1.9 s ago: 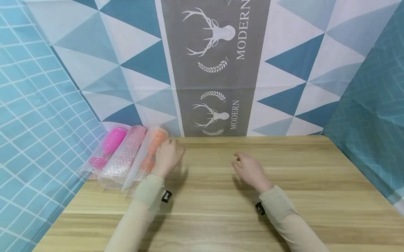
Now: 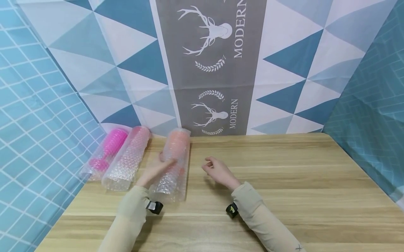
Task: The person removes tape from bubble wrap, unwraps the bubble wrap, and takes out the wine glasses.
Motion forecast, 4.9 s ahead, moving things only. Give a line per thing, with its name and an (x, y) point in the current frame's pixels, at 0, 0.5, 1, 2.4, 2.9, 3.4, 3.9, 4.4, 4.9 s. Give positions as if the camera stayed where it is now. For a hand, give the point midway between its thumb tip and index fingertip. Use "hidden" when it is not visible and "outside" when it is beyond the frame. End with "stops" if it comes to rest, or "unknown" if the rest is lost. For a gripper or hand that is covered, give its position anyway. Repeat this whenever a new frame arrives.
orange plastic wine glass: (175, 153) (199, 156) (213, 158) (230, 172) (233, 174) stops
clear bubble wrap sheet: (173, 166) (196, 171) (211, 174) (233, 192) stops
left hand: (164, 155) (185, 161) (200, 165) (213, 169) (226, 156) (221, 157) stops
right hand: (200, 163) (209, 159) (221, 161) (235, 175) (233, 176) (233, 177) (232, 177) (233, 164) (229, 159)

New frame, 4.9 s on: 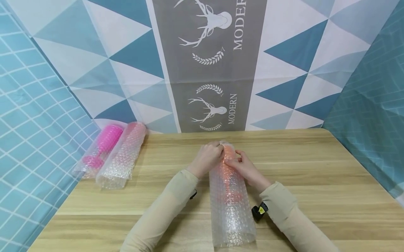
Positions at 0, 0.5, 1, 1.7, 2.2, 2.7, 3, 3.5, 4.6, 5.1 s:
clear bubble wrap sheet: (230, 193) (230, 192) (230, 192) (229, 192) (225, 192) (223, 193) stops
left hand: (219, 151) (217, 152) (216, 151) (212, 147) (203, 151) (197, 152) (195, 151) (194, 151) (191, 150) (190, 150)
right hand: (228, 156) (228, 157) (227, 156) (227, 156) (229, 154) (225, 153) (224, 156) (222, 156) (234, 153) (237, 153)

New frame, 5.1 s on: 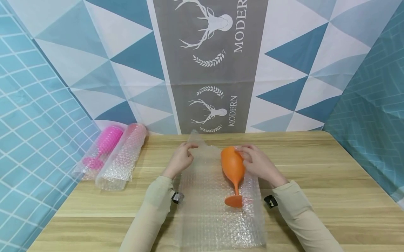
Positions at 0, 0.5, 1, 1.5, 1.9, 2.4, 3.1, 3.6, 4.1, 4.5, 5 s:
left hand: (190, 152) (189, 151) (189, 151) (188, 151) (188, 151) (187, 150) (185, 150) (184, 151) (183, 152) stops
right hand: (237, 155) (242, 155) (244, 152) (247, 151) (248, 150) (249, 151) (253, 150) (256, 150) (257, 151) (257, 152) (258, 155)

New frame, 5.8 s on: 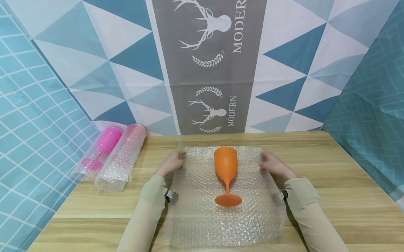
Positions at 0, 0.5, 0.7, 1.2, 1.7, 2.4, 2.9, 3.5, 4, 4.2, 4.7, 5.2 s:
left hand: (181, 158) (180, 161) (179, 162) (180, 162) (178, 162) (178, 167) stops
right hand: (259, 160) (258, 161) (258, 161) (258, 162) (258, 163) (258, 163) (259, 155) (255, 135) (234, 146) (229, 149) (223, 156) (223, 157)

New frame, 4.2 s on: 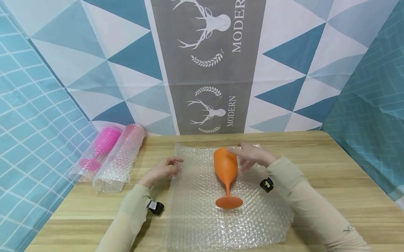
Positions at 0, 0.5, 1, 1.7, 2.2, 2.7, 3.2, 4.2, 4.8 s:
orange plastic wine glass: (227, 174) (226, 174) (226, 174) (231, 170) (233, 166) (236, 162) (239, 157) (246, 150) (252, 145)
right hand: (229, 149) (223, 157) (223, 158) (226, 154) (229, 148) (235, 146) (239, 142) (248, 134) (256, 129)

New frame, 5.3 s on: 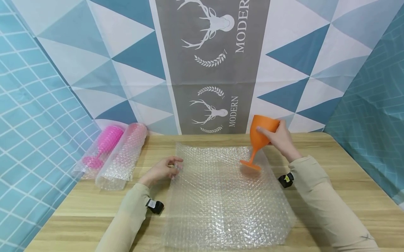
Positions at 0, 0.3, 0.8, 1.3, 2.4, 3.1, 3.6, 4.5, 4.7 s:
orange plastic wine glass: (259, 140) (261, 139) (264, 136) (267, 133) (285, 130) (293, 130) (296, 130) stops
left hand: (176, 168) (176, 168) (176, 168) (176, 168) (175, 166) (172, 163) (172, 163) (172, 160) (167, 156)
right hand: (264, 125) (266, 123) (271, 120) (274, 119) (290, 117) (296, 120) (299, 121) (302, 120) (302, 116)

